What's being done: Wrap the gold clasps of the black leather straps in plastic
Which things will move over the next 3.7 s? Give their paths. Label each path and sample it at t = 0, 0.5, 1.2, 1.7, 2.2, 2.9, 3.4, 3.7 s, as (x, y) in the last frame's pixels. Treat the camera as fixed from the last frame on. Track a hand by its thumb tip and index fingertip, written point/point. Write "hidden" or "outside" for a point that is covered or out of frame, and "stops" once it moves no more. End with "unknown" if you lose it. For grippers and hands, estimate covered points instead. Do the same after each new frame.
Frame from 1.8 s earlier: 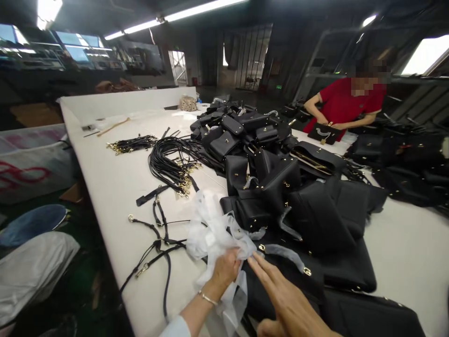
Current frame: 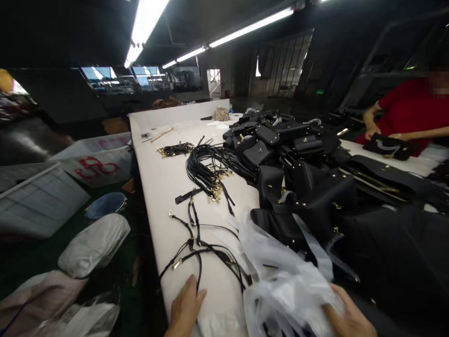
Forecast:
bunch of white plastic strips: hidden (314, 247) (271, 272) (271, 276) stops
tangled black straps with gold clasps: (196, 248) (204, 245) (202, 245) (222, 220) stops
left hand: (201, 291)/(200, 287) (222, 240)/(221, 245) (202, 334)/(214, 334) (204, 244)/(208, 225) (228, 223)/(232, 219) outside outside outside

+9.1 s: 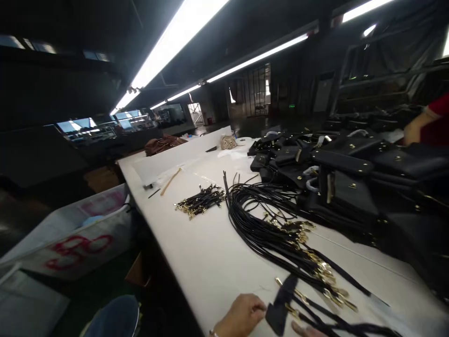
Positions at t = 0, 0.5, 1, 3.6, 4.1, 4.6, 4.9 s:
short black strap with gold buckle and clasp: hidden hidden (216, 218) (206, 227) (206, 227) (207, 234) (210, 229)
long black strap with gold clasp: hidden hidden hidden (222, 250) (230, 261) (230, 255) (227, 250)
left hand: (258, 316)/(266, 311) (203, 215)/(205, 210) (209, 232)/(212, 235) (214, 222)/(214, 228) (216, 225)/(214, 224) (215, 213)/(213, 213) (218, 220)/(223, 223)

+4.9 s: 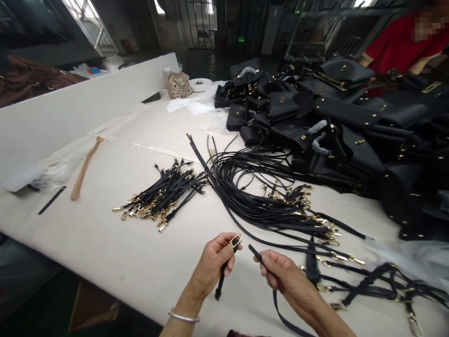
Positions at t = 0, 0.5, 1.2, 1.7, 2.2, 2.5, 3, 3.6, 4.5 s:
short black strap with gold buckle and clasp: (224, 267) (268, 259) (268, 271) (266, 271) (266, 271) (266, 270) (261, 274) (264, 268) (256, 265)
long black strap with gold clasp: (276, 300) (290, 312) (309, 323) (311, 309) (307, 305) (307, 305) (315, 305) (303, 308) (297, 289)
left hand: (234, 244)/(237, 238) (269, 264)/(278, 271) (278, 277)/(275, 284) (276, 274)/(277, 280) (271, 272)/(273, 260) (270, 271)/(271, 256) (271, 273)/(272, 253) (272, 278)/(273, 264) (273, 272)/(268, 263)
right hand: (262, 253)/(256, 264) (263, 253)/(259, 240) (312, 239)/(291, 233) (290, 260)/(287, 265) (290, 258)/(288, 266) (286, 260)/(283, 264) (282, 280)/(275, 276) (279, 263)/(272, 261) (284, 259)/(296, 279)

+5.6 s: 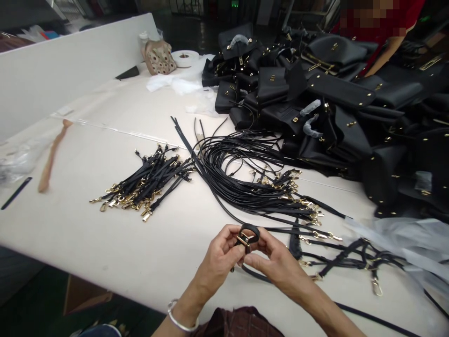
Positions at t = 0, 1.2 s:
long black strap with gold clasp: (263, 277) (247, 282)
left hand: (246, 246)/(246, 235) (248, 246)/(247, 249)
right hand: (247, 256)/(244, 238) (243, 233)/(240, 236)

